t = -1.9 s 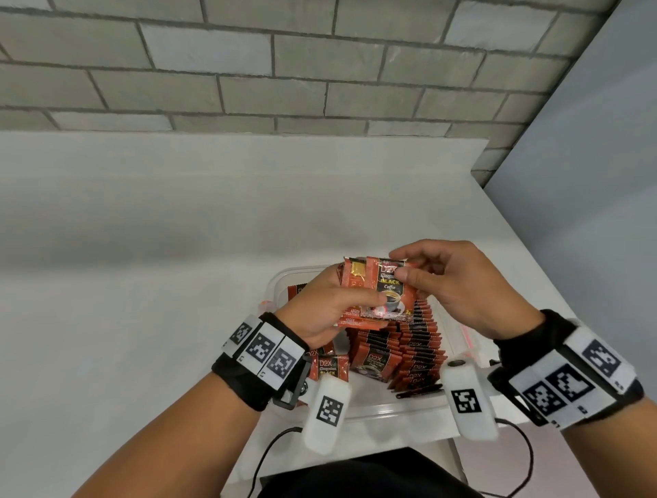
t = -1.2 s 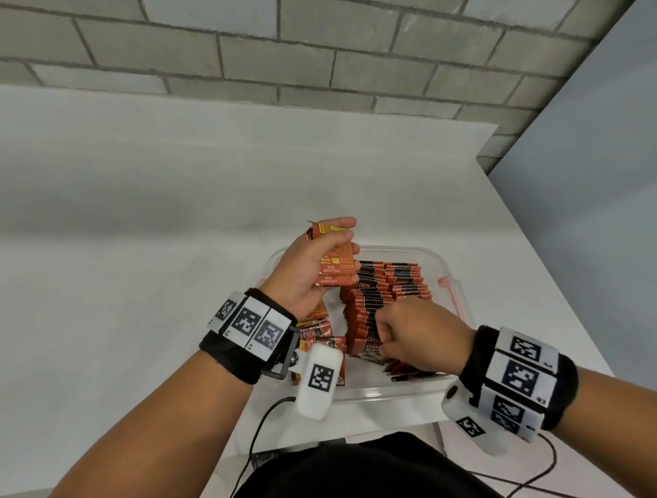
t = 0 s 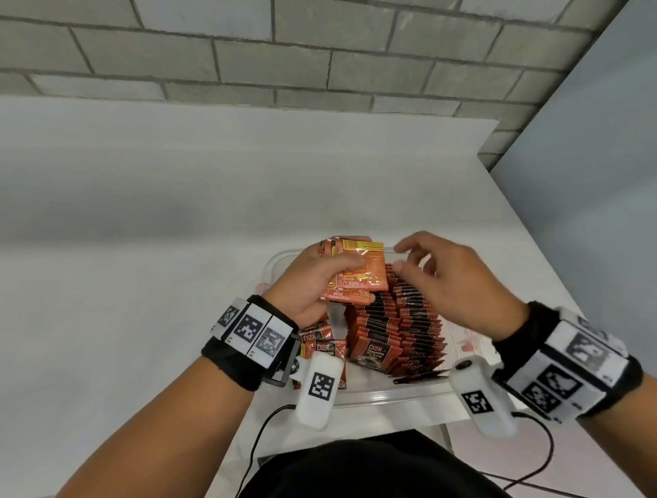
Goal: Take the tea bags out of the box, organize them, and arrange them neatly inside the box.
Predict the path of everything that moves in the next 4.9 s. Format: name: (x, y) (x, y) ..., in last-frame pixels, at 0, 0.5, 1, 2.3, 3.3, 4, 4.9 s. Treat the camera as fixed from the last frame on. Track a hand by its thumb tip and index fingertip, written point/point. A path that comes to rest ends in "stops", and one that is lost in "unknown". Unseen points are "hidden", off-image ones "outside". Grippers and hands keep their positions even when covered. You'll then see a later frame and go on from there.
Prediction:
small stack of orange sachets: (347, 275) (350, 276) (339, 257) (337, 265) (335, 271) (339, 274) (323, 259)
orange and black sachet: (362, 266) (395, 259) (375, 249) (372, 353) (366, 359) stops
left hand: (368, 260)/(376, 247) (364, 236)/(378, 246) (366, 244)/(369, 228) (361, 243)/(365, 232) (356, 249)/(362, 238) (341, 257)/(356, 250) (352, 265)/(361, 247)
right hand: (391, 261)/(389, 250) (393, 270)/(411, 266) (389, 265)/(392, 259) (380, 342)/(382, 341) (394, 344)/(388, 347) (370, 334)/(384, 327) (361, 289)/(363, 271)

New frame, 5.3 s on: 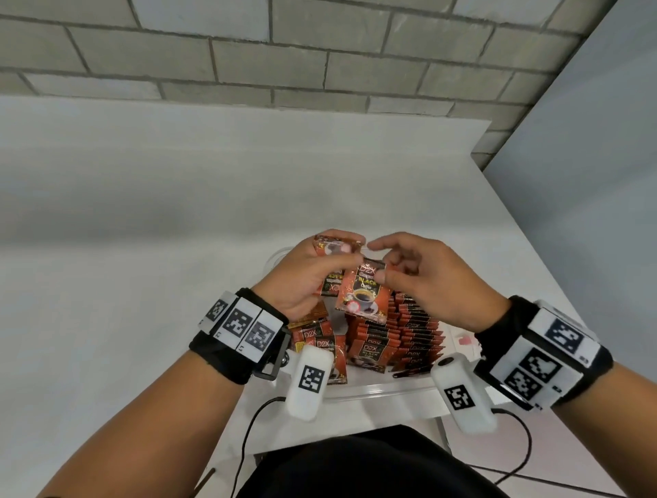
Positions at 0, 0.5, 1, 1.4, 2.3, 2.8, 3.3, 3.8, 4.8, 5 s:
small stack of orange sachets: (332, 259) (323, 256) (322, 255) (321, 254) (327, 266) (344, 273) (339, 271) (332, 268) stops
orange and black sachet: (364, 291) (367, 354) (365, 360) (362, 353) (366, 358) (374, 358) (374, 358) (374, 358) hidden hidden
orange and black sachet: hidden (326, 258) (323, 257) (322, 255) (328, 269) (363, 293) (371, 263) (392, 276) (367, 358) (366, 359)
left hand: (364, 259)/(367, 242) (342, 224)/(349, 224) (339, 223)/(348, 224) (339, 223)/(346, 225) (335, 249)/(349, 243) (380, 272)/(380, 261) (369, 277)/(368, 239) (344, 266)/(354, 239) (342, 246)/(348, 238) (343, 245)/(349, 238)
right hand: (373, 273)/(366, 247) (378, 346)/(373, 342) (384, 342)/(375, 348) (381, 340)/(376, 344) (362, 340)/(386, 331) (378, 271)/(381, 241) (375, 284)/(383, 270) (412, 274)/(409, 275) (388, 346)/(384, 352) (390, 344)/(388, 353)

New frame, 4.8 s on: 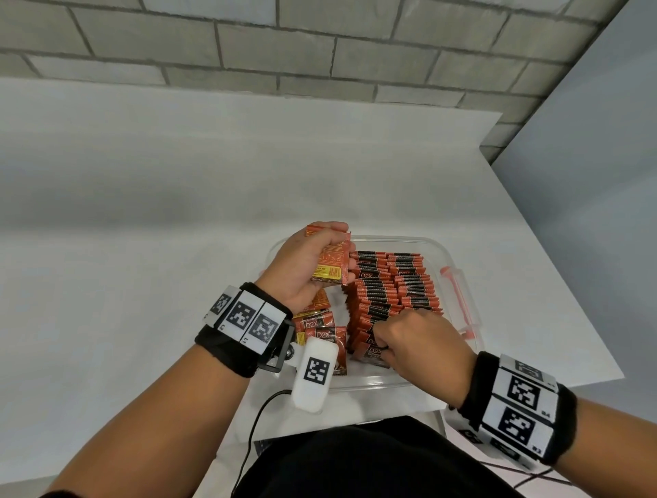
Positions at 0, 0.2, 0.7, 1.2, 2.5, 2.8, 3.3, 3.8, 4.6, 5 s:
small stack of orange sachets: (331, 257) (330, 257) (331, 260) (332, 261) (399, 245) (402, 252) (369, 349) stops
left hand: (346, 236)/(352, 228) (347, 236)/(353, 229) (348, 239)/(355, 232) (349, 238)/(355, 231) (386, 250)/(391, 233) (383, 242)/(379, 244) (370, 258)/(368, 272) (381, 274)/(385, 287) (379, 275)/(381, 288) (382, 279)/(387, 290)
right hand: (390, 339)/(386, 344) (391, 337)/(390, 345) (397, 347)/(390, 344) (371, 341)/(387, 333) (419, 241)/(423, 236) (416, 251)/(421, 244) (380, 345)/(375, 341) (383, 339)/(384, 346) (375, 355)/(387, 345) (376, 350)/(384, 338)

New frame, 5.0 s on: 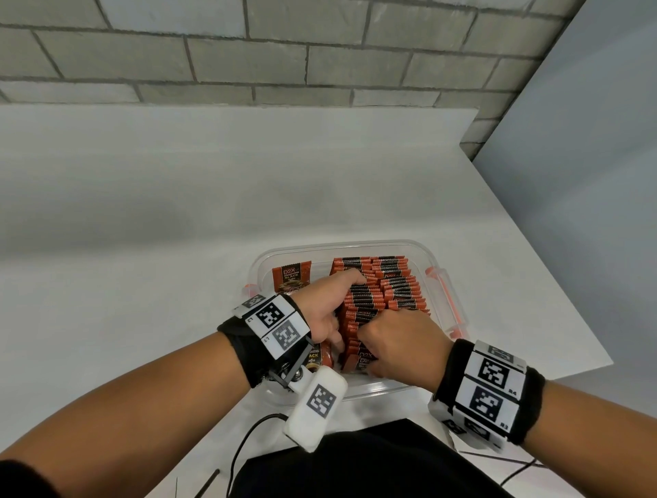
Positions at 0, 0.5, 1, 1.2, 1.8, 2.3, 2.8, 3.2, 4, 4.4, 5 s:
bunch of orange and black sachets: (319, 355) (319, 355) (319, 355) (319, 355) (296, 361) (298, 364) (288, 324) (296, 350) (290, 346) (284, 325) (308, 262)
left hand: (367, 285)/(373, 295) (349, 274)/(347, 290) (323, 256)/(327, 268) (280, 249)/(282, 250) (268, 279)/(267, 246) (267, 278)/(265, 245) (267, 278)/(267, 247) (266, 278)/(264, 245) (266, 277)/(264, 244) (267, 277)/(263, 247) (256, 236)/(257, 230)
right hand: (365, 357)/(373, 344) (364, 360)/(384, 342) (342, 359)/(360, 368) (342, 358)/(358, 368) (293, 348)/(291, 341) (301, 359)/(299, 348) (290, 313)/(277, 294) (296, 344)/(285, 320) (293, 340)/(273, 326) (296, 324)/(286, 314) (317, 265)/(319, 248)

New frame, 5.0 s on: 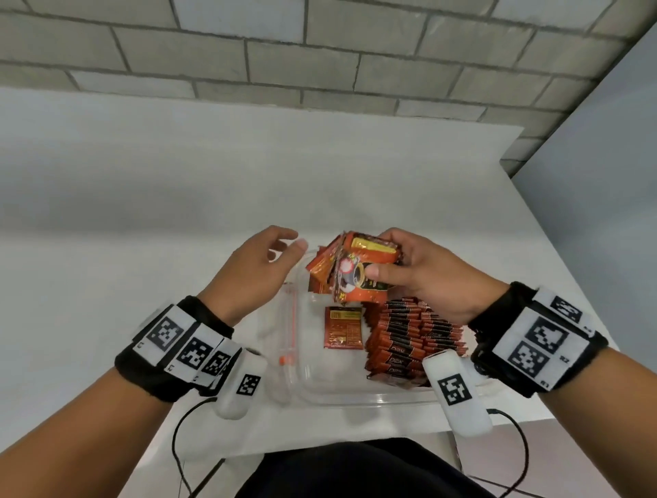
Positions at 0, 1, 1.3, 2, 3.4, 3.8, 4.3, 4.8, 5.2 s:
bunch of orange and black sachets: (356, 267) (435, 277) (437, 279) (454, 271) (457, 266) (465, 268) (465, 281) (462, 272) (452, 280)
left hand: (304, 236)/(302, 231) (451, 278)/(463, 269) (439, 274)/(451, 253) (444, 272)/(450, 261) (432, 263)/(433, 251) (458, 233)/(465, 250) (460, 267)/(475, 266) (454, 231)/(489, 255) (462, 273)/(469, 259)
right hand: (363, 271)/(364, 254) (434, 297)/(456, 254) (467, 277)/(476, 273) (487, 258)/(482, 248) (482, 256)/(464, 245) (487, 252)/(463, 240) (442, 317)/(479, 208) (422, 307)/(456, 215) (420, 314)/(441, 225)

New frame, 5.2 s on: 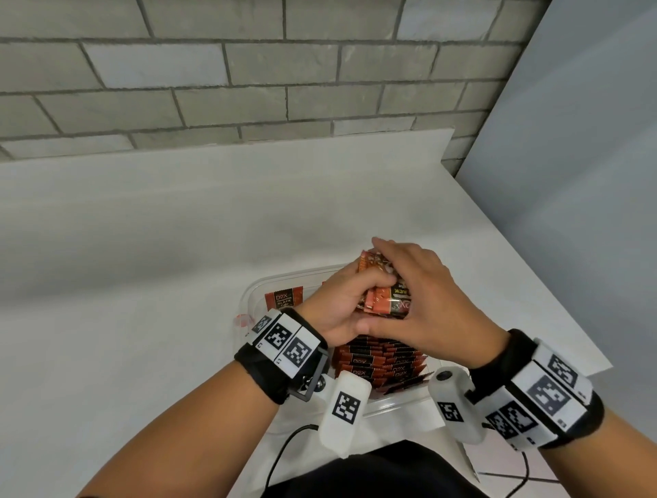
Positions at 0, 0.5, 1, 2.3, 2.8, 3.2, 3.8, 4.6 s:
bunch of orange and black sachets: (384, 285) (361, 275) (331, 271) (320, 270) (334, 285) (321, 259) (327, 269) (328, 274)
orange and black sachet: hidden (389, 260) (388, 272) (354, 391) hidden hidden hidden hidden
orange and black sachet: hidden hidden hidden (330, 267) (374, 274) (366, 283) (376, 319) (365, 387)
left hand: (394, 277)/(403, 262) (375, 264)/(383, 232) (352, 245)/(355, 232) (332, 257)/(341, 248) (342, 246)/(365, 263) (346, 277)/(348, 255) (348, 256)/(349, 251) (347, 258)/(347, 253)
right hand: (356, 324)/(368, 235) (398, 266)/(401, 257) (403, 282)/(399, 267) (353, 377)/(371, 371) (374, 286)/(382, 274) (397, 289)/(388, 256) (376, 306)/(361, 278) (371, 371)/(360, 374)

